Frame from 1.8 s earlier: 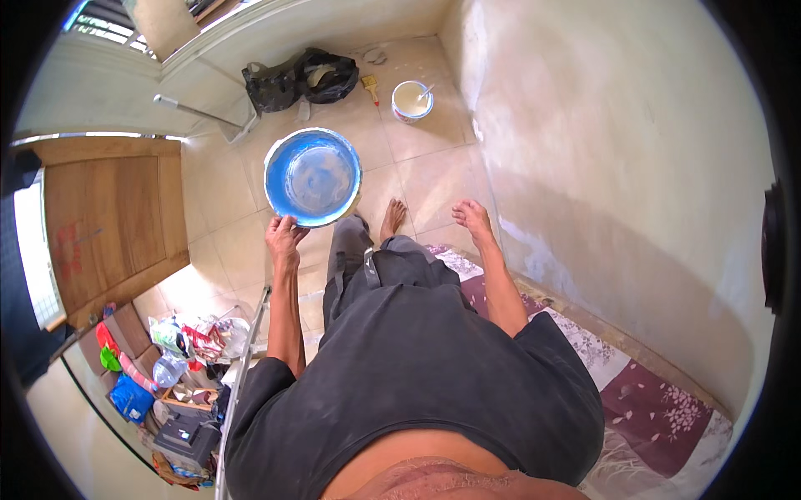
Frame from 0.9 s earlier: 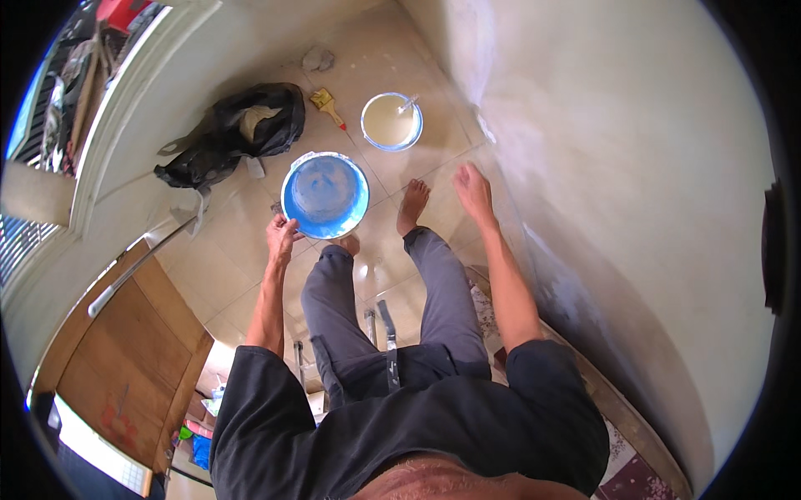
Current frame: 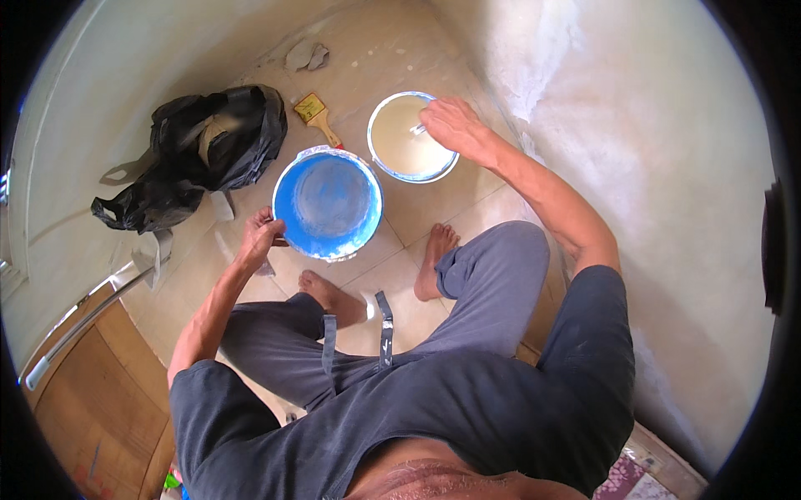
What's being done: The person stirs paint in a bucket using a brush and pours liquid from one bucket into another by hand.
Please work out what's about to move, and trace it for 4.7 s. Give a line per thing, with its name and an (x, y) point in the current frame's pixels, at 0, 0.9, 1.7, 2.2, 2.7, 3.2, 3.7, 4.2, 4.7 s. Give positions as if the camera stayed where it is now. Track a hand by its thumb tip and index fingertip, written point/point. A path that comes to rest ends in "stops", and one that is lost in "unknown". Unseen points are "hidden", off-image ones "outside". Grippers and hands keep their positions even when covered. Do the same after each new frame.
blue paint-stained bucket: (328, 204) (290, 207) stops
narrow paint-covered brush: (422, 126) (432, 117) (402, 147) (380, 149) (362, 152) (361, 161) (353, 161) (362, 158) (365, 152)
left hand: (283, 223)/(283, 220) (286, 164)/(260, 153) (330, 91)/(325, 89) (322, 99)/(317, 101) (292, 101)/(291, 111) (280, 103)/(288, 112) (274, 112)/(283, 121) (271, 106)/(284, 116) (271, 100)/(286, 114)
right hand: (433, 126)/(429, 122) (442, 99)/(444, 94) (428, 121)/(435, 123) (409, 121)/(416, 123) (392, 126)/(398, 127) (388, 130)/(397, 129) (382, 133)/(385, 131) (378, 130)/(383, 127) (383, 128)/(384, 120)

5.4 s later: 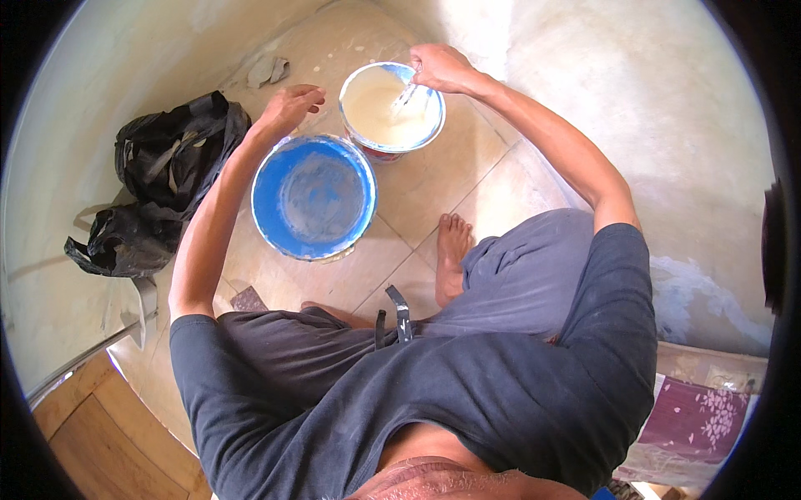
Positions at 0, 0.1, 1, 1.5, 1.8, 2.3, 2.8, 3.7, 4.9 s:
white paint bucket with red label: (392, 111) (392, 111) (395, 104) (391, 68) (365, 76) (338, 95) (315, 112) (300, 120) (294, 118)
narrow paint-covered brush: (405, 95) (412, 87) (421, 82) (416, 41) (385, 42) (351, 35) (316, 51) hidden hidden
left hand: (322, 90)/(322, 95) (331, 92)/(329, 95) (349, 94)/(343, 102) (333, 85)/(329, 73) (306, 107)/(299, 89) (293, 137)/(279, 117) (281, 154)/(264, 133) (273, 159)/(253, 139) (269, 157)/(247, 141)
right hand: (416, 77)/(419, 69) (419, 72)/(428, 66) (423, 70)/(436, 88) (415, 25)/(429, 29) (382, 19)/(397, 18) (343, 35)/(364, 24) (312, 54)/(314, 34) (289, 72)/(292, 36) (284, 83)/(295, 47)

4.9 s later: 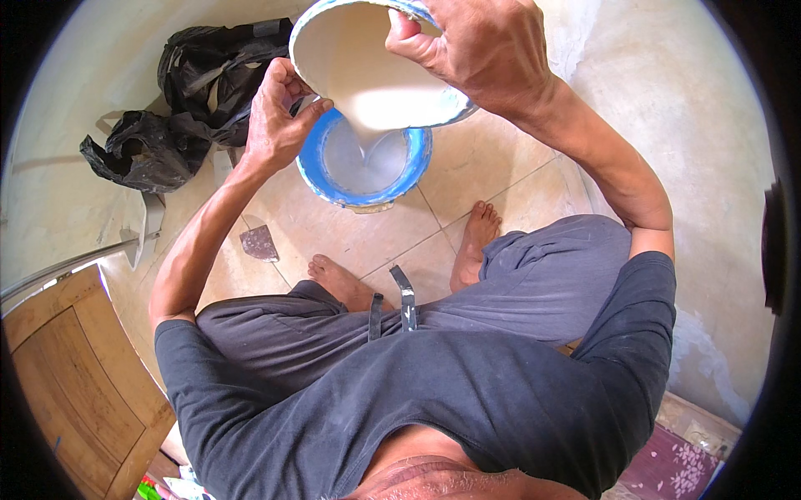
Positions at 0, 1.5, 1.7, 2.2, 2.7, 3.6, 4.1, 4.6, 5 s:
blue paint-stained bucket: (364, 156) (364, 156) (364, 156) (364, 156) (364, 156) (374, 144) (368, 127) (372, 103) (387, 96)
white paint bucket with red label: (382, 62) (434, 22) (440, 26) (451, 56) (450, 67) stops
narrow paint-covered brush: hidden (463, 3) (464, 13) (475, 46) (480, 59) (469, 47) (470, 55) (479, 56) (489, 68)
left hand: (333, 99)/(316, 76) (356, 24)/(355, 16) (366, 14)/(367, 10) (401, 29)/(404, 36) (393, 40)/(391, 42) (315, 130)/(312, 128) (321, 119)/(314, 117) (308, 78)/(287, 89) (326, 43)/(301, 58)
right hand: (397, 19)/outside outside outside (484, 32)/(495, 46) (492, 45)/(496, 51) (474, 27)/(474, 32) (472, 34)/(478, 42) (481, 33)/(486, 42) (509, 48)/(508, 57)

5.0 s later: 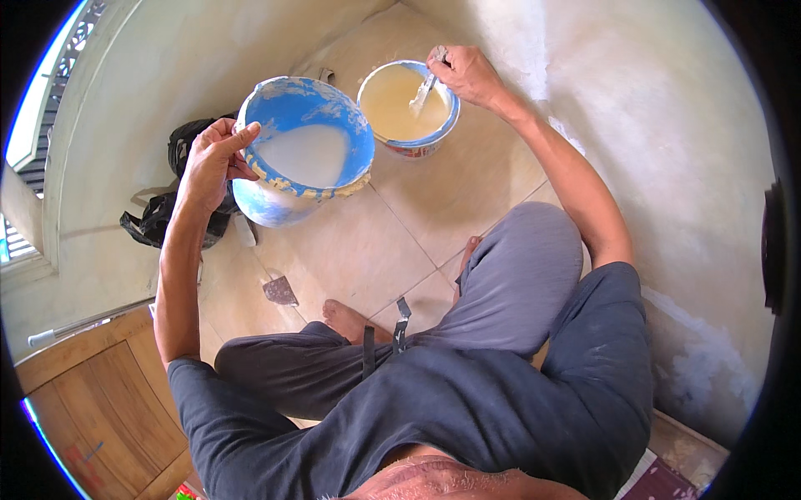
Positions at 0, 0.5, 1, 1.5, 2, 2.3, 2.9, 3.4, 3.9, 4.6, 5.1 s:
blue paint-stained bucket: (300, 147) (265, 164) (238, 184) (210, 202) (188, 218) (178, 227) (204, 197) (215, 182) (249, 205) (257, 218) (235, 220)
narrow paint-covered brush: (425, 87) (416, 88) (392, 97) (370, 105) (358, 113) (350, 117) (351, 119) (349, 120) (344, 102) (264, 171) (275, 214)
left hand: (254, 121)/(246, 136) (230, 113)/(220, 129) (208, 120)/(198, 139) (193, 123)/(184, 142) (179, 135)/(169, 152) (174, 141)/(165, 156) (163, 155)/(162, 165) (176, 186)/(177, 186) (220, 219)/(219, 218) (235, 227)/(233, 224) (215, 227)/(215, 225)
right hand: (434, 61)/(442, 70) (419, 72)/(428, 79) (398, 78)/(409, 88) (378, 86)/(389, 94) (360, 92)/(375, 99) (351, 97)/(366, 103) (355, 98)/(368, 108) (353, 98)/(365, 107) (354, 82)/(355, 83) (272, 147)/(273, 149) (285, 216)/(279, 214)

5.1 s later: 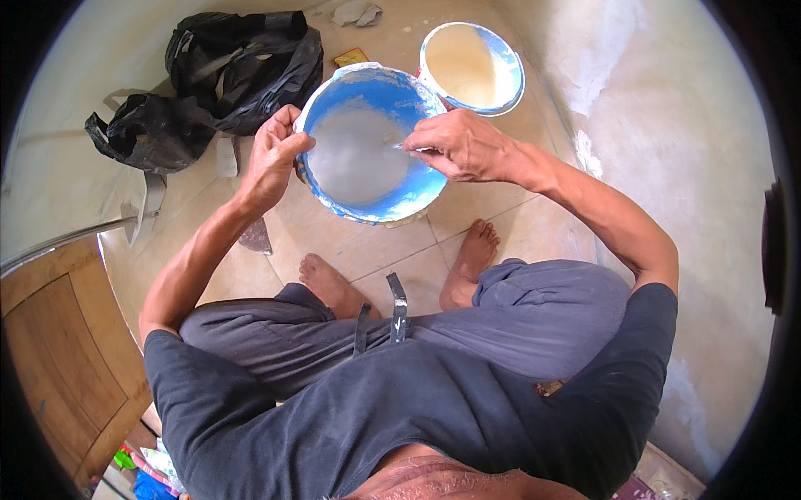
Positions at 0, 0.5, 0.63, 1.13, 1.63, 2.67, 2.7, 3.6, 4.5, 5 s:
blue paint-stained bucket: (370, 145) (375, 144) (373, 144) (367, 145) (357, 139) (417, 37) (419, 33) (354, 53) (332, 50) (324, 40)
narrow paint-covered brush: (407, 147) (369, 100) (403, 103) (361, 127) (372, 167) outside outside outside outside (521, 13)
left hand: (311, 137)/(307, 132) (310, 135)/(304, 130) (306, 133)/(300, 129) (300, 136)/(295, 131) (295, 128)/(291, 124) outside outside outside outside outside
right hand: (422, 155)/(412, 150) (382, 104)/(374, 96) (410, 111)/(402, 106) (373, 132)/(363, 125) (384, 163)/(378, 158) outside outside outside outside (582, 25)/(550, 13)

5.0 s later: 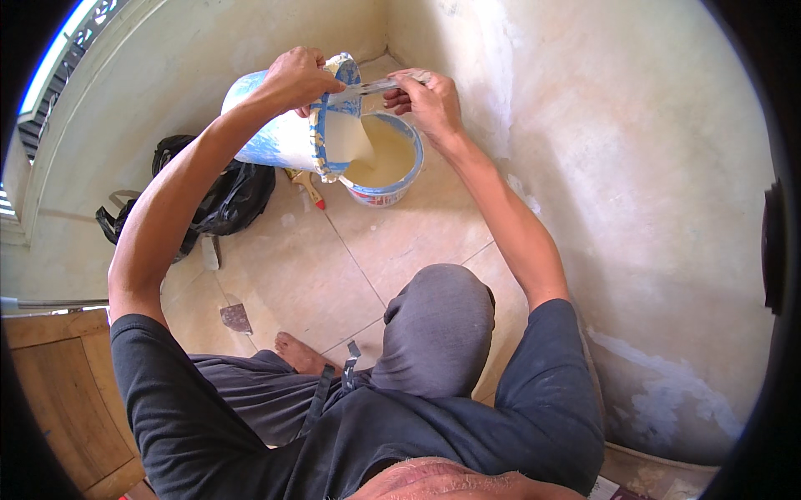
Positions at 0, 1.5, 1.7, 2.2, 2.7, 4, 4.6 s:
blue paint-stained bucket: (293, 122) (306, 93) (305, 92) (313, 91) (303, 100) (301, 139) (305, 241)
narrow paint-covered brush: (374, 86) (426, 115) (428, 118) (422, 125) (412, 136) (397, 136) (374, 146)
left hand: (342, 84)/(324, 81) (381, 99)/(372, 93) (381, 101)/(373, 95) (387, 101)/(378, 86) (363, 86)/(354, 74) (249, 127)/(249, 133) (257, 245)/(255, 242)
right hand: (400, 76)/(389, 80) (436, 113)/(431, 112) (439, 116)/(435, 114) (418, 127)/(410, 119) (441, 150)/(435, 139) (405, 130)/(403, 127) (377, 142)/(378, 141)

